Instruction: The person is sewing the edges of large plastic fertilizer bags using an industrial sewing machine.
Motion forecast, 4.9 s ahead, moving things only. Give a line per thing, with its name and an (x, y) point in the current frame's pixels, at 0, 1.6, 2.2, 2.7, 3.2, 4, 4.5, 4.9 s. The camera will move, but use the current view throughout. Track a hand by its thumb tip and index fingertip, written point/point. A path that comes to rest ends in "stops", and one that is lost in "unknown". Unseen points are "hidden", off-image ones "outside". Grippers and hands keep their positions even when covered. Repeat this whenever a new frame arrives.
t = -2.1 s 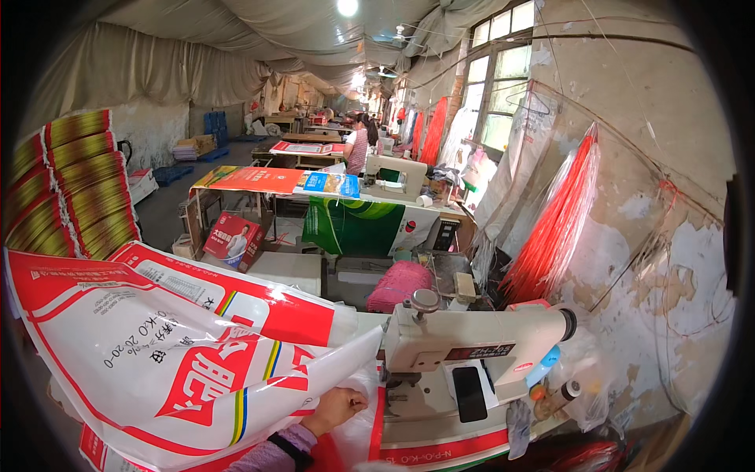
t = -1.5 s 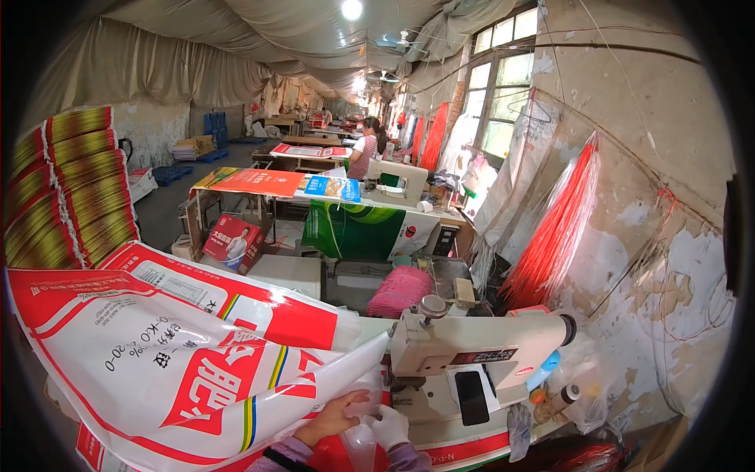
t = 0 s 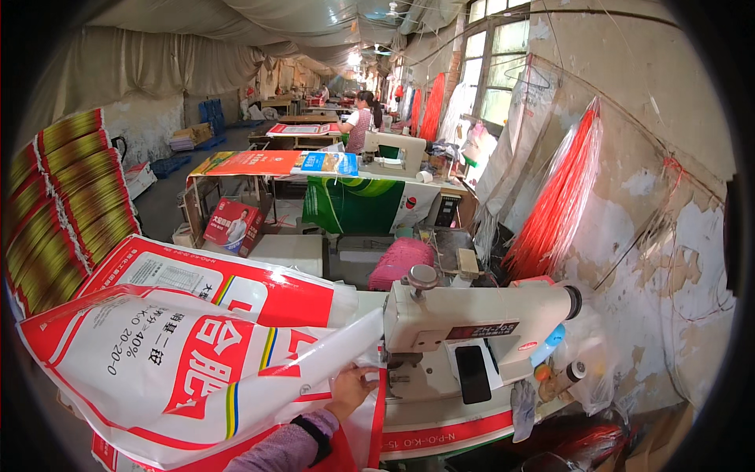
red and white LUXI fertilizer bag: (195, 363) (236, 322) (200, 348) (119, 438) (167, 466) stops
red and white LUXI fertilizer bag: (218, 283) (218, 283) (218, 283) (218, 283) (218, 283) (203, 346) (205, 343) (209, 344)
left hand: (376, 386)/(375, 373) (161, 366)/(162, 350) (206, 469)/(220, 466) unknown
right hand: outside (362, 419)/(355, 419) (243, 452)/(240, 442) (235, 466)/(215, 450) (278, 442)/(281, 436) outside (364, 406)/(364, 403) (367, 407)/(368, 406)

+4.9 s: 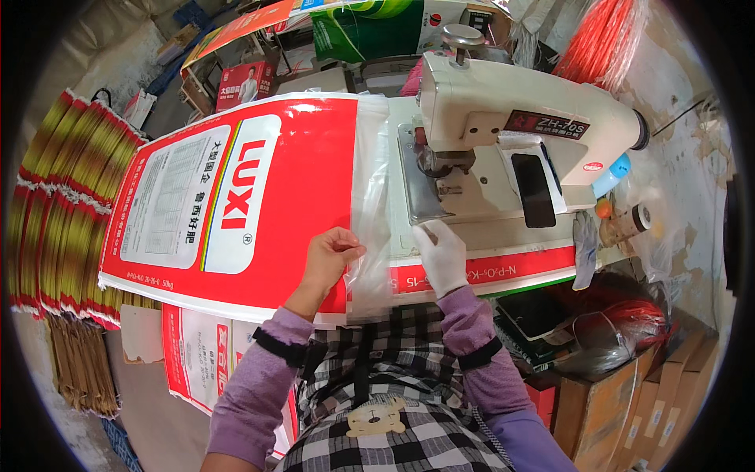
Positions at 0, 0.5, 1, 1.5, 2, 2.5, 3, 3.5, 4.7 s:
red and white LUXI fertilizer bag: (224, 201) (229, 196) (229, 195) (230, 202) (227, 205) (229, 233) (223, 242) (234, 223) (319, 240)
left hand: (363, 250)/(356, 245) (362, 287)/(352, 283) (325, 253)/(305, 248) (314, 274)/(311, 257) (299, 322)/(296, 306) (216, 408)/(218, 395) (208, 409)/(211, 400) (171, 157)/(179, 143) (396, 161)/(407, 155)
right hand: (413, 230)/(415, 228) (374, 258)/(382, 269) (365, 256)/(367, 265) (321, 281)/(319, 277) (317, 304)/(321, 300) (394, 184)/(422, 166) (389, 192)/(383, 178) (355, 309)/(348, 292) (452, 374)/(452, 359)

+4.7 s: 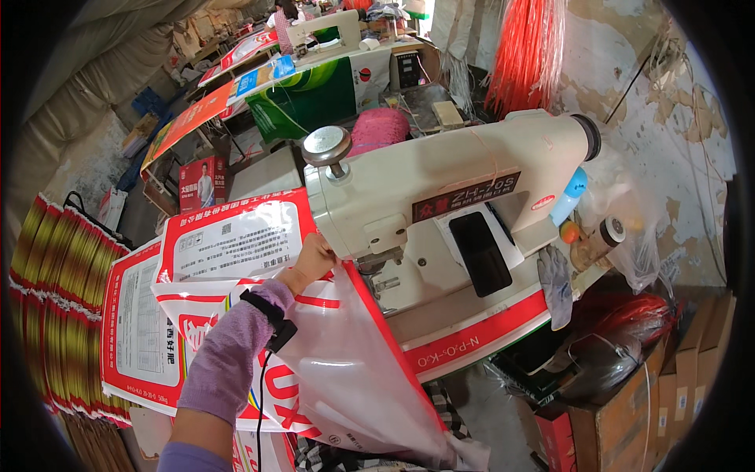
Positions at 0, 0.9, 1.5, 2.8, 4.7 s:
red and white LUXI fertilizer bag: (295, 336) (289, 289) (247, 308) (249, 297) (219, 290)
left hand: (338, 259)/(347, 251) (346, 354)/(352, 345) (333, 401)/(321, 371) (328, 386)/(334, 376) (365, 418)/(375, 399)
right hand: (442, 441)/(440, 427) (402, 416)/(395, 397) (336, 383)/(328, 365) (346, 382)/(332, 376) (397, 318)/(399, 319)

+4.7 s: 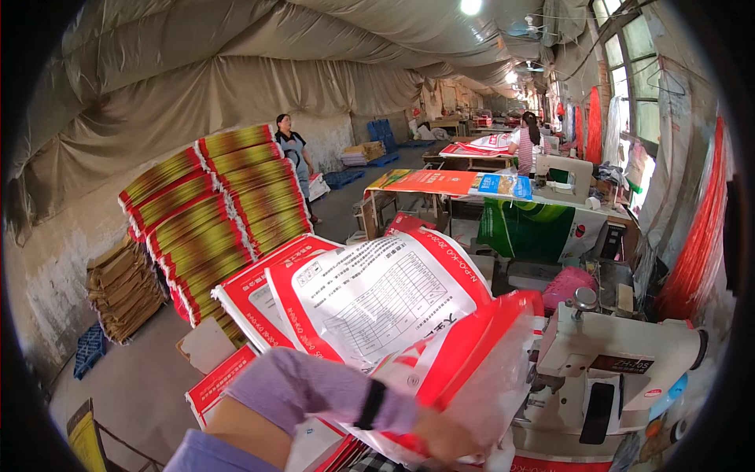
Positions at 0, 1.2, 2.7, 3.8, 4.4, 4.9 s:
red and white LUXI fertilizer bag: (407, 324) (416, 356) (459, 340) (398, 374) (405, 377) (440, 362)
left hand: (462, 468)/(475, 460) outside (375, 277)/(364, 279) (477, 380)/(482, 371) (497, 417)/(507, 392) (306, 374)/(323, 349)
right hand: (501, 428)/(500, 430) outside (516, 415)/(517, 414) outside outside outside/(478, 469)

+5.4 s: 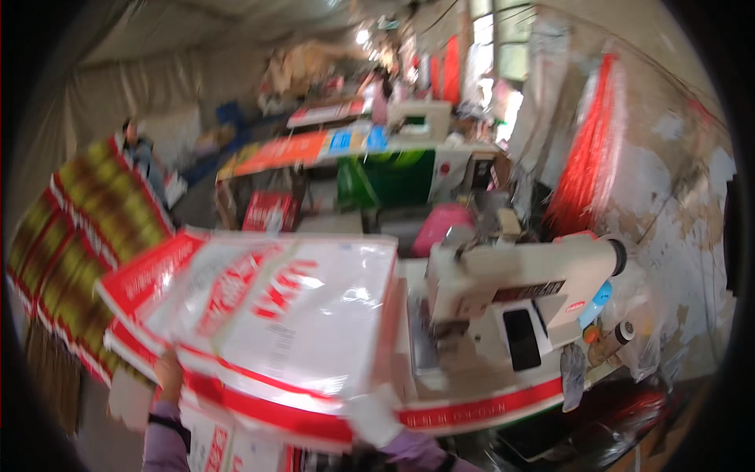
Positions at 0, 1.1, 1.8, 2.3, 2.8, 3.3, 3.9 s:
red and white LUXI fertilizer bag: (265, 307) (215, 456) (209, 440) stops
red and white LUXI fertilizer bag: (254, 407) (254, 407) (257, 326) (258, 321) (246, 320) (238, 319) (238, 349)
left hand: (178, 357)/(172, 336) outside (382, 399)/(379, 389) (326, 379)/(306, 374) (340, 393)/(336, 375) (333, 396)/(321, 401) outside
right hand: (346, 409)/(346, 407) (319, 423)/(325, 432) (390, 464)/(386, 457) (388, 395)/(394, 398) (329, 390)/(331, 387) (340, 404)/(328, 406) (382, 341)/(391, 329)

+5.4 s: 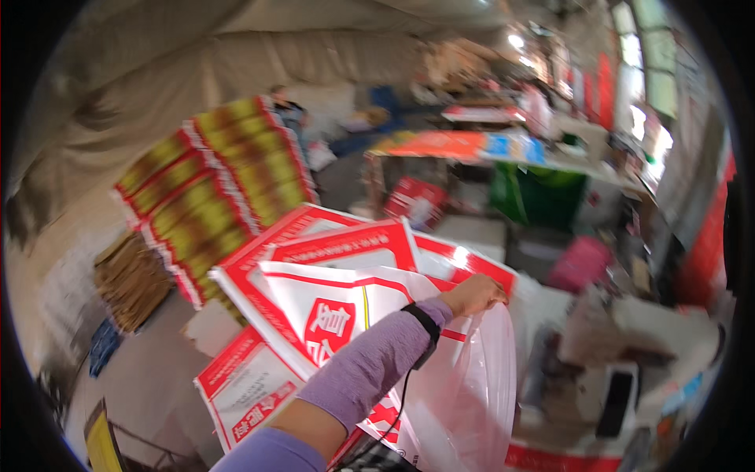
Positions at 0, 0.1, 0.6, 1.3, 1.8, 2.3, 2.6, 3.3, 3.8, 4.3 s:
red and white LUXI fertilizer bag: (395, 342) (414, 344) (437, 392) (476, 300) (425, 324) (448, 339) (474, 349) (436, 304) (414, 306) (412, 304)
left hand: (486, 300)/(498, 299) (508, 324)/(512, 323) (513, 353)/(523, 359) (446, 351)/(474, 349) outside outside outside (488, 441)/(495, 417) outside/(452, 467) outside/(461, 464)
right hand: outside/(491, 461) outside outside (498, 415)/(508, 397) (507, 440)/(494, 425) outside/(477, 459) (466, 466)/(492, 444) (499, 424)/(504, 417) (492, 433)/(488, 427) (504, 430)/(506, 417)

